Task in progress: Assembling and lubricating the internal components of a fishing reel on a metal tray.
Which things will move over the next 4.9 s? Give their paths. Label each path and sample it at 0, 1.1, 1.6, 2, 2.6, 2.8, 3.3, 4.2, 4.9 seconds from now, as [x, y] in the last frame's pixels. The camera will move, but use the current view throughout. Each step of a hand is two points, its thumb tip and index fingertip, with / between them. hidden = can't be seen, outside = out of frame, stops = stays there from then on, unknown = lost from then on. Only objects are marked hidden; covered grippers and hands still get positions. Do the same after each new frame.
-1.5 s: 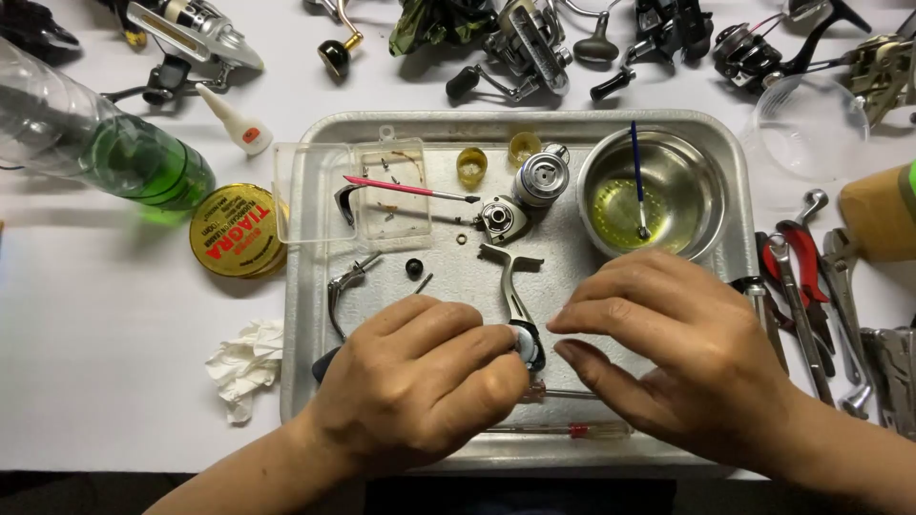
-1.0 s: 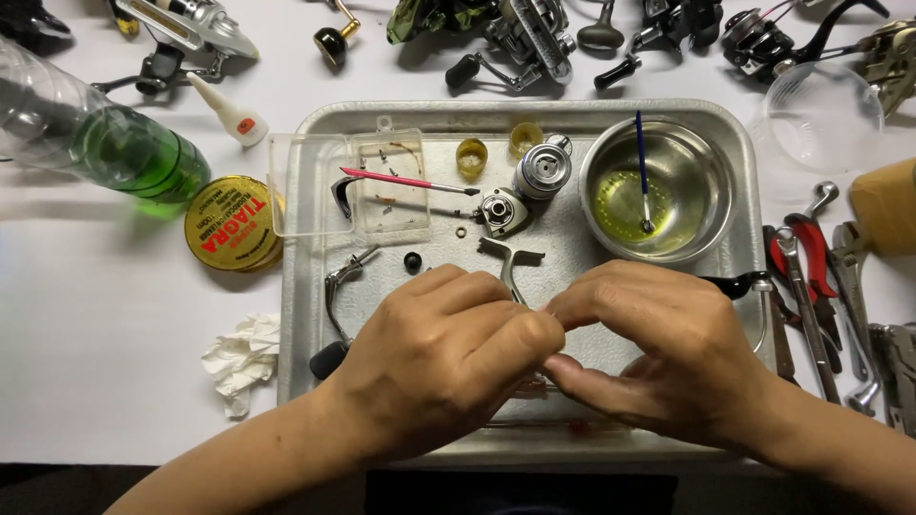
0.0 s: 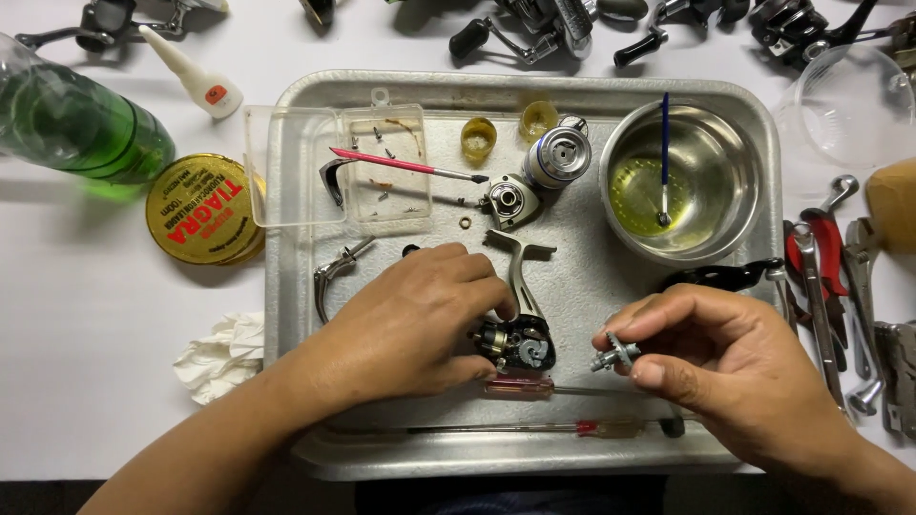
open fishing reel body with silver foot: [520, 339] [513, 343] [507, 354] [502, 368] [496, 374] [490, 377] [490, 371] [488, 361] [487, 333]
gray drive gear with axle: [617, 353] [602, 351] [582, 359] [559, 350] [545, 353] [539, 354] [534, 350] [524, 346] [531, 311]
left hand: [489, 372]/[498, 318] [492, 366]/[496, 316] [485, 383]/[499, 324] [485, 397]/[512, 336] [493, 396]/[523, 333] [493, 394]/[526, 338] [492, 382]/[520, 333] [497, 372]/[518, 329] [487, 325]/[517, 283]
right hand: [633, 373]/[625, 341] [623, 359]/[623, 345] [596, 369]/[600, 356] [574, 355]/[576, 348] [555, 370]/[560, 353] [550, 368]/[551, 350] [547, 361]/[551, 346] [544, 360]/[540, 362] [553, 322]/[549, 323]

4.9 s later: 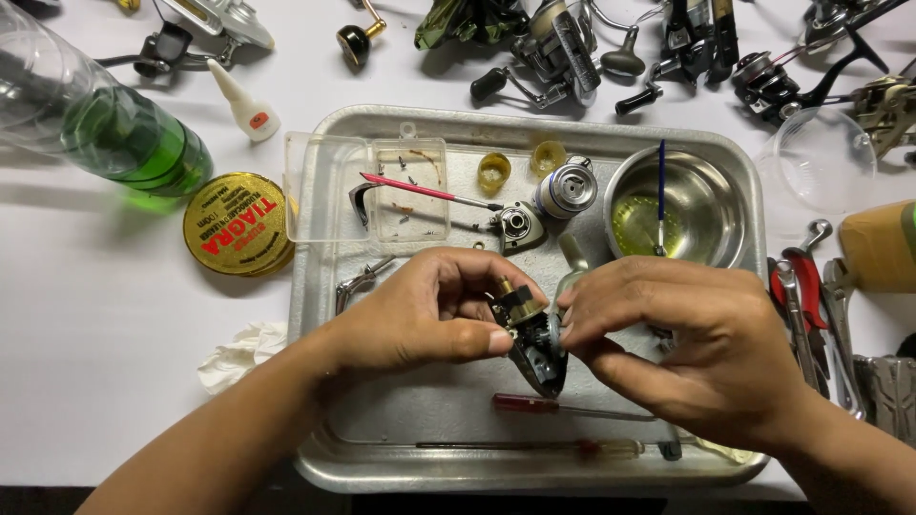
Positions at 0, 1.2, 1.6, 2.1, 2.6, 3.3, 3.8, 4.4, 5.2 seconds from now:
open fishing reel body with silver foot: [532, 340] [537, 330] [540, 335] [538, 336] [539, 341] [540, 345] [541, 345] [542, 342] [540, 318]
left hand: [512, 343]/[536, 306] [523, 322]/[500, 299] [529, 329]/[503, 307] [528, 321]/[500, 308] [530, 323]/[500, 312] [534, 329]/[509, 316] [532, 332]/[507, 316] [532, 332]/[508, 313] [522, 310]/[496, 292]
right hand: [574, 341]/[571, 341] [575, 350]/[581, 344] [577, 356]/[580, 349] [574, 350]/[573, 344] [581, 356]/[583, 356] [571, 360]/[565, 348] [576, 363]/[571, 355] [580, 364]/[577, 355] [638, 431]/[633, 408]

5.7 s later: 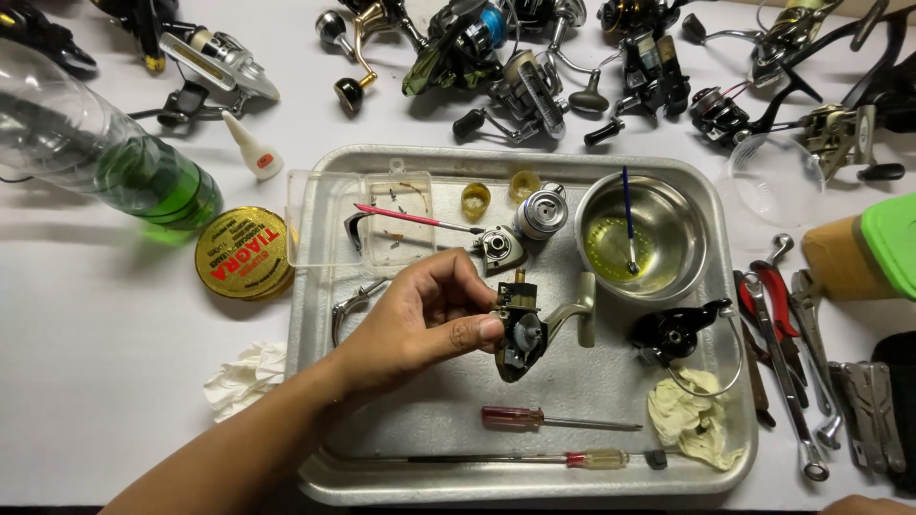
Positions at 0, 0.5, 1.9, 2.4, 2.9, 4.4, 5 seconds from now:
open fishing reel body with silver foot: [522, 332] [519, 326] [508, 325] [510, 343] [511, 344] [493, 366] [497, 365]
gray drive gear with axle: [528, 333] [520, 326] hidden [512, 350] [514, 349] [495, 370] [501, 368]
left hand: [498, 326]/[491, 302] [484, 317]/[477, 299] [507, 358]/[481, 310] [494, 329]/[489, 312] [450, 290]/[457, 271] [410, 277]/[434, 249] [395, 328]/[392, 309]

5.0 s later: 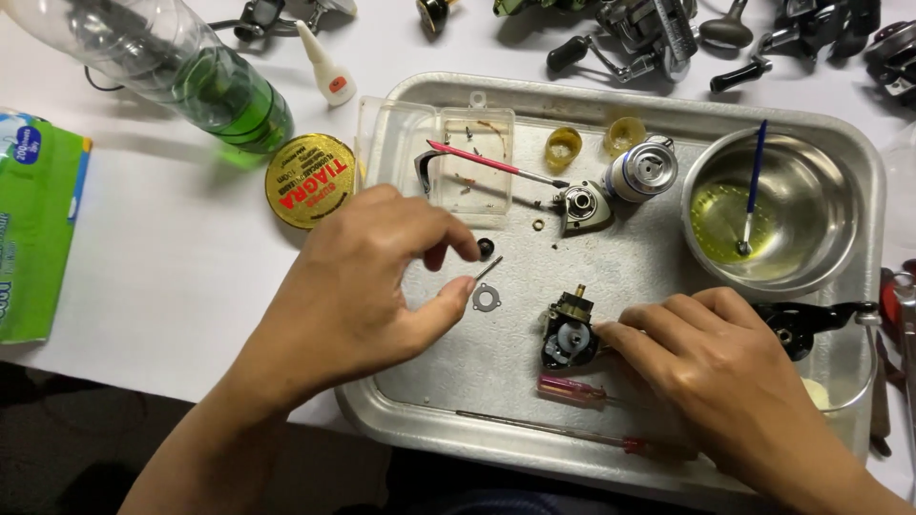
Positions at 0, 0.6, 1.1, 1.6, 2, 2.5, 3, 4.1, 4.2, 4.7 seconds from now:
thin steel main shaft: [482, 273] [482, 273] [502, 275] [499, 283] [573, 324] [535, 291] [506, 298] [489, 271] [488, 270] [494, 264]
pink-handled brush: [497, 164] [497, 164] [497, 164] [497, 164] [497, 164] [497, 164] [472, 156] [574, 109] [572, 109] [644, 68]
left hand: [469, 281]/[468, 260] [472, 295]/[456, 284] [474, 277]/[462, 284] [471, 287]/[462, 282] [533, 332]/[535, 324] [526, 278]/[518, 274] [521, 275]/[516, 273] [513, 266]/[501, 265] [514, 266]/[501, 265] [508, 249]/[498, 250]
right hand: [636, 338]/[608, 328] [629, 357]/[642, 329] [651, 357]/[670, 327] [646, 364]/[667, 329] [570, 402]/[558, 344] [538, 338]/[549, 350] [485, 168]/[506, 145] [571, 116]/[573, 103] [572, 116]/[574, 102] [638, 74]/[650, 63]

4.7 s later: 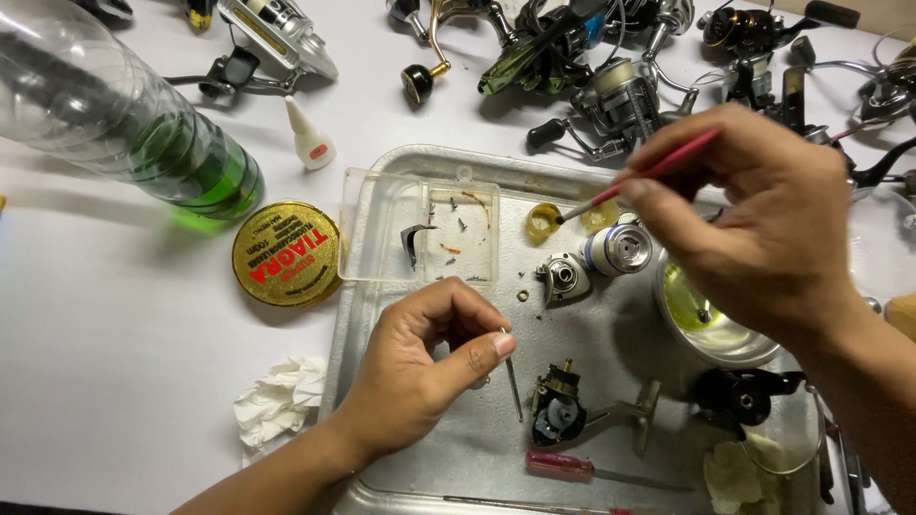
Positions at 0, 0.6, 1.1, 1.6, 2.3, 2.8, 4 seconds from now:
thin steel main shaft: [512, 376] [586, 351] [596, 373] [592, 421] stops
pink-handled brush: [637, 177] [836, 389] [798, 423] [718, 482] [719, 444] [719, 469] [710, 434]
left hand: [510, 341]/[499, 342] [583, 301]/[575, 303] [597, 321]/[587, 319] [595, 345]/[586, 344] [595, 352]/[588, 350] stops
right hand: [631, 182]/[641, 172] [852, 400]/[867, 379] [821, 446]/[833, 423] [742, 502]/[731, 485] [735, 463]/[742, 449] [743, 489]/[741, 469] [740, 437]/[744, 417]

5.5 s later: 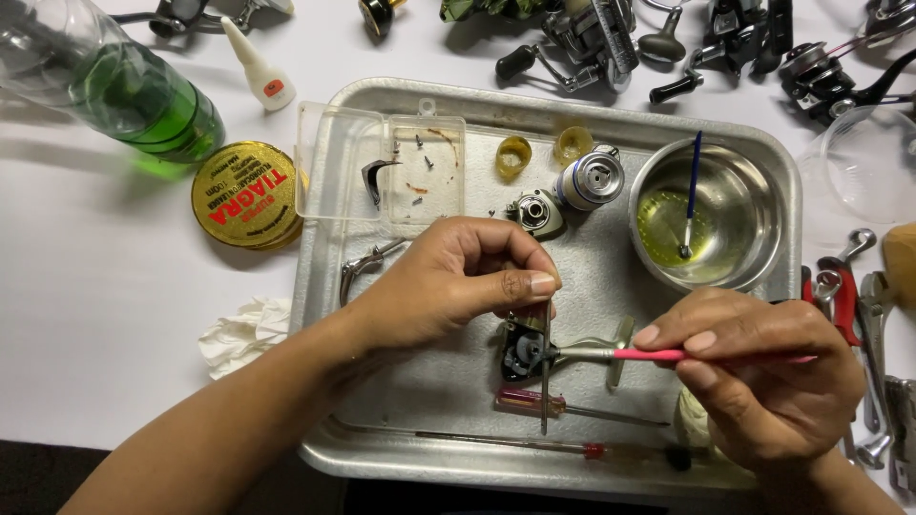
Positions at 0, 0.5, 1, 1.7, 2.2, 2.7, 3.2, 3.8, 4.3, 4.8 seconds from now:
thin steel main shaft: [545, 359] [544, 358] [542, 354] [539, 344] stops
pink-handled brush: [676, 355] [671, 343] [673, 345] [657, 345] [647, 360] [648, 350] [656, 349] [653, 370] [673, 321] [654, 335]
left hand: [550, 286]/[553, 285] [547, 280]/[553, 279] [543, 273]/[549, 273] [540, 266]/[551, 263] [539, 264]/[552, 262] [539, 263]/[550, 261] [544, 270]/[545, 269] stops
right hand: [688, 360]/[704, 344] [680, 360]/[698, 345] [679, 363]/[699, 350] [680, 352]/[685, 333] [672, 363]/[673, 346] [683, 361]/[685, 345] [683, 362]/[689, 349] [687, 381]/[683, 371] [691, 332]/[702, 313] [677, 338]/[694, 324]

